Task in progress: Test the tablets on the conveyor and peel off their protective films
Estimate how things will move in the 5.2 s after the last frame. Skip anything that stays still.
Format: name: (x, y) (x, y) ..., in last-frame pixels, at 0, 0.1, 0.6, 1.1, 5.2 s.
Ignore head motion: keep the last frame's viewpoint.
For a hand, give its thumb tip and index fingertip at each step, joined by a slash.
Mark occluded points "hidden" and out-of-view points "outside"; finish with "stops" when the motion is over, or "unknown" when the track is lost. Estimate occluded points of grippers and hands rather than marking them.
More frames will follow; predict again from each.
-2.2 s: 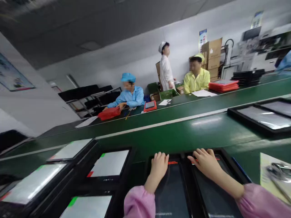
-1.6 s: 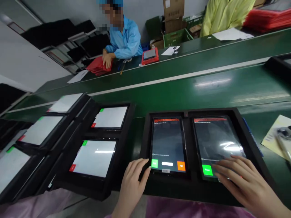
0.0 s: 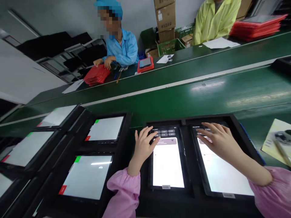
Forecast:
black foam tray with two tablets: (96, 149) (96, 149) (96, 149) (96, 149) (180, 163)
left hand: (156, 137)/(157, 134) (156, 137)/(157, 134) (154, 136)/(155, 132) (175, 145)/(173, 134) (133, 119)/(136, 125)
right hand: (200, 135)/(197, 131) (200, 135)/(197, 131) (205, 132)/(201, 128) (239, 140)/(227, 133) (235, 132)/(227, 117)

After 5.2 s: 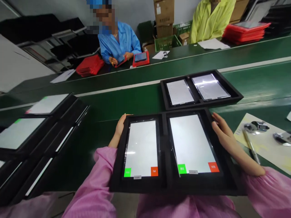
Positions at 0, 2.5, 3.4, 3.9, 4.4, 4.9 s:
black foam tray with two tablets: (166, 148) (170, 146) (162, 152) (170, 145) (172, 143) (172, 143)
clear protective film: (191, 144) (177, 152) (185, 106) (189, 104) (191, 103) (191, 101)
left hand: (125, 110)/(129, 116) (162, 131)/(164, 134) (114, 157)/(118, 147) (126, 136)/(124, 132) (142, 132)/(137, 127) (158, 118)/(156, 119)
right hand: (212, 121)/(208, 110) (221, 205)/(208, 195) (197, 95)/(198, 97) (200, 93)/(201, 93) (204, 93)/(204, 95) (204, 95)/(208, 95)

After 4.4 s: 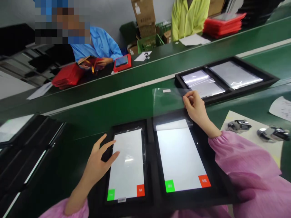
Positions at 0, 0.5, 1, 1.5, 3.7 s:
clear protective film: (170, 109) (169, 106) (169, 103) (171, 108) (177, 154)
left hand: (117, 150)/(115, 143) (137, 129)/(137, 129) (136, 132)/(133, 135) (131, 148)/(145, 145) (99, 150)/(108, 147)

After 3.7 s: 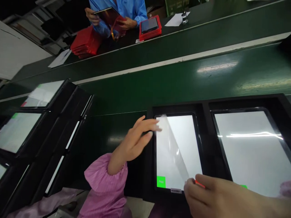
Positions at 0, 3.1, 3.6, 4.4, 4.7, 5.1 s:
clear protective film: (173, 151) (180, 156) stops
left hand: (150, 131)/(159, 128) (167, 176)/(167, 152) (193, 116)/(188, 111) (194, 117)/(187, 115) (194, 118)/(189, 115) (186, 111)/(182, 115)

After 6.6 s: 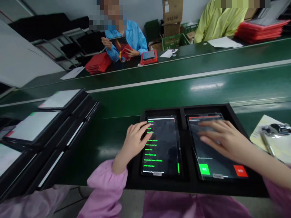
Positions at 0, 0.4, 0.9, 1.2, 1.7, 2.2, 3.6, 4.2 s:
black foam tray with two tablets: (187, 147) (187, 147) (187, 147) (187, 147) (187, 147) (187, 147) (186, 124) (212, 90)
black foam tray with two tablets: hidden hidden hidden hidden hidden hidden (186, 169) (182, 146)
left hand: (148, 132)/(150, 126) (149, 125)/(151, 121) (153, 128)/(155, 124) (153, 128)/(154, 124) (149, 116)/(155, 115) (148, 120)/(151, 120) (135, 149)/(126, 137) (154, 118)/(154, 117)
right hand: (201, 139)/(197, 136) (195, 127)/(194, 127) (196, 125)/(193, 122) (196, 126)/(192, 123) (203, 121)/(200, 117) (234, 128)/(222, 124) (242, 137)/(240, 127) (214, 118)/(211, 117)

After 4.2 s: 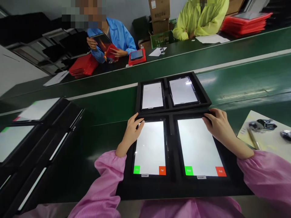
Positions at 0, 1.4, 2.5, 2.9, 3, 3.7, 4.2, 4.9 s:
clear protective film: (199, 147) (202, 177) (191, 138) (188, 113) (187, 113) (188, 112) (188, 114) (190, 114)
left hand: (143, 123)/(143, 121) (184, 190)/(206, 193) (173, 118)/(175, 114) (151, 121)/(150, 121) (154, 121)/(153, 121) (158, 121)/(156, 121) (156, 121)/(156, 123) (154, 123)/(155, 122)
right hand: (203, 117)/(201, 116) (241, 215)/(224, 215) (198, 124)/(196, 126) (197, 102)/(198, 101) (197, 102)/(198, 102) stops

